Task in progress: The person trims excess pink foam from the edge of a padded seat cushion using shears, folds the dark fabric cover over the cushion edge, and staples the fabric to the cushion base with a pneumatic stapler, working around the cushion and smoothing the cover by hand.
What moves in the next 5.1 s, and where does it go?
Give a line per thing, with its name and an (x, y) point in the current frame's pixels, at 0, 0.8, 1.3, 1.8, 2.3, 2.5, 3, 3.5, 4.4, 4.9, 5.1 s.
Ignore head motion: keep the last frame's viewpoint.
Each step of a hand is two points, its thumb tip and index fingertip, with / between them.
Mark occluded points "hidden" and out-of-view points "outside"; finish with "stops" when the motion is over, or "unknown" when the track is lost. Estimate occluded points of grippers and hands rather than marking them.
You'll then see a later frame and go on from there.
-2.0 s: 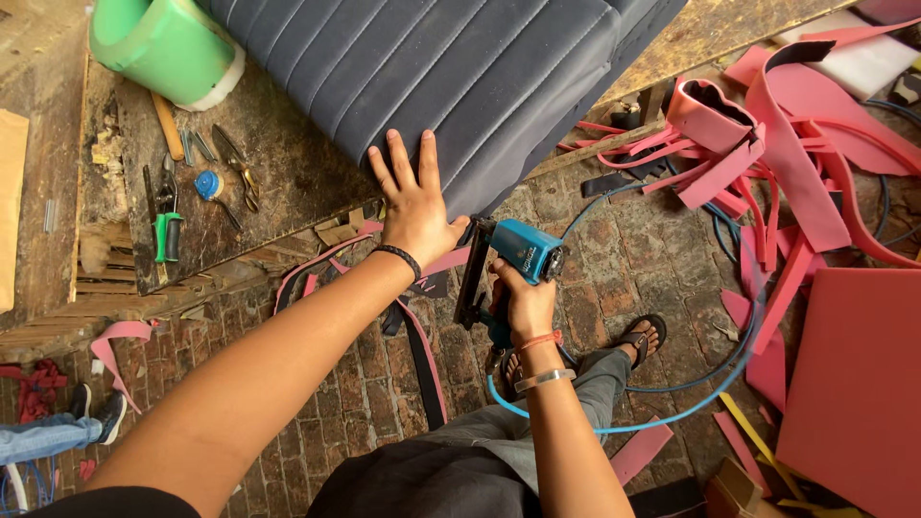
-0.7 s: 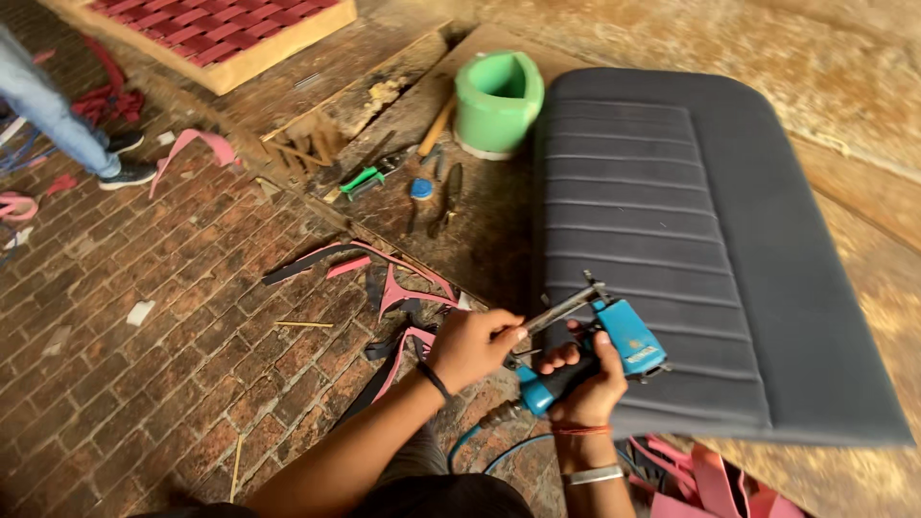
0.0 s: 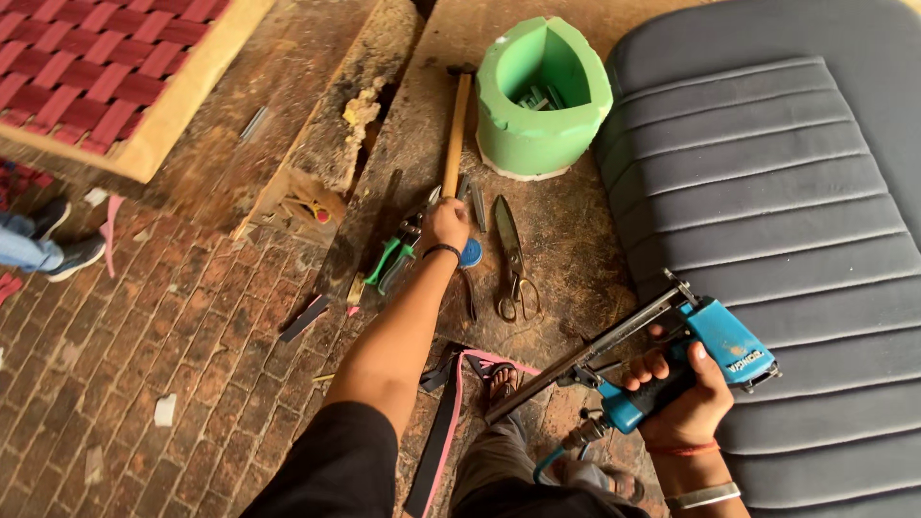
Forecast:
blue pneumatic stapler: (694, 355) (745, 452) outside outside outside outside outside outside (835, 517) outside outside
strip of metal staples: (462, 189) (684, 407) hidden hidden hidden hidden hidden hidden hidden hidden hidden
left hand: (466, 207)/(463, 204) (653, 406)/(658, 400) outside outside (712, 480)/(760, 435) (685, 474)/(745, 426) (670, 470)/(735, 427) (660, 476)/(735, 425) (785, 473)/(851, 468) (775, 466)/(815, 458) (771, 463)/(805, 455)
right hand: (701, 346)/(657, 331) (762, 469)/(705, 424) outside outside (717, 502)/(725, 511) (679, 498)/(685, 507) outside outside (805, 484)/(811, 494) (771, 511)/(765, 511) (786, 515)/(777, 512)

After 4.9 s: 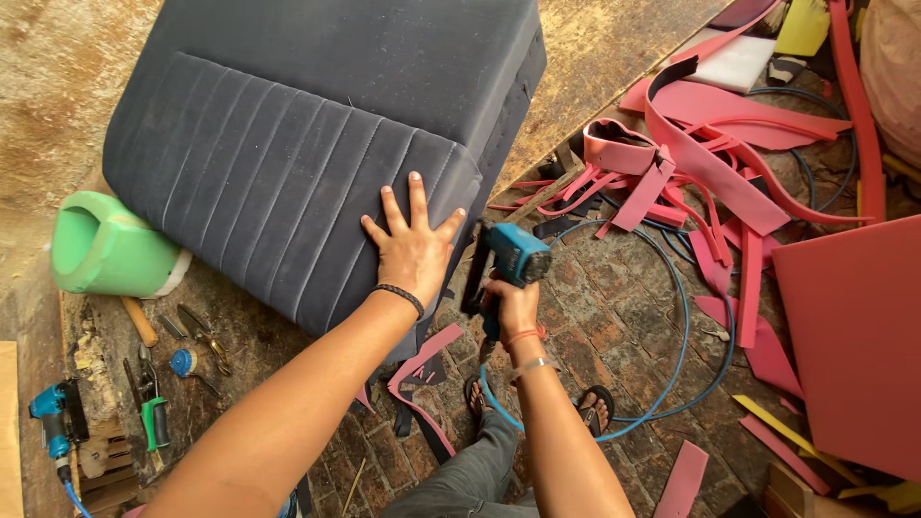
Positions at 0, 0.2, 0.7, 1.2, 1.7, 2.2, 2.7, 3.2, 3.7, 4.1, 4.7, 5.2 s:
blue pneumatic stapler: (507, 262) (505, 252) (503, 259) (492, 287) (483, 307) (472, 322) (460, 339) (457, 353) (450, 356) (468, 336) (523, 324) (608, 221)
left hand: (446, 244)/(459, 209) (446, 244)/(457, 214) (445, 252)/(456, 197) (440, 261)/(456, 197) (427, 282)/(436, 217) (420, 302)/(431, 222) (407, 311)/(398, 238) (396, 305)/(404, 244) (387, 300)/(399, 252) (391, 295)/(401, 251) (417, 279)/(406, 228) (490, 183)/(481, 133)
right hand: (483, 271)/(485, 274) (483, 264)/(483, 268) (485, 278)/(472, 265) (476, 308)/(466, 295) (469, 324)/(458, 307) (458, 338)/(449, 323) (452, 354)/(441, 340) (449, 367)/(442, 351) (450, 374)/(445, 348) (463, 350)/(453, 327) (519, 342)/(513, 318) (613, 251)/(620, 251)

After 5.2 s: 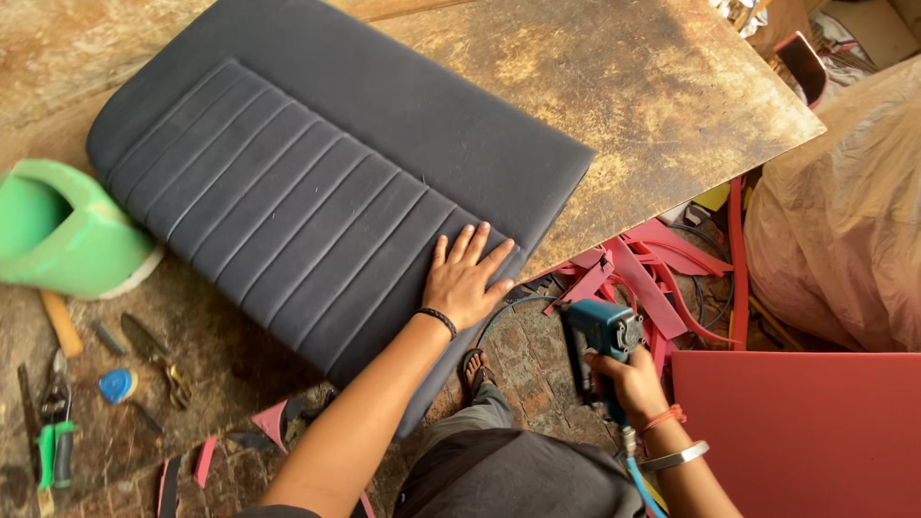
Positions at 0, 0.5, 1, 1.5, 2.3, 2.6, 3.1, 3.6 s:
blue pneumatic stapler: (600, 340) (613, 225) (592, 134) (604, 119) stops
brass-handled shears: (155, 358) (155, 358) (155, 358) (155, 358) (155, 358) (159, 335) (307, 264) (518, 237)
left hand: (510, 283)/(510, 240) (545, 233)/(534, 183) (387, 192)/(371, 190) (337, 207)/(343, 207) (203, 349)/(165, 361) (193, 340)/(166, 340) (336, 268)/(349, 284) (418, 201)/(409, 194)
right hand: (591, 358)/(596, 358) (615, 258)/(623, 222) (588, 165)/(584, 138) (509, 162)/(501, 155) (279, 344)/(240, 307) (293, 331)/(261, 308) (362, 324)/(347, 321) (522, 280)/(546, 284)

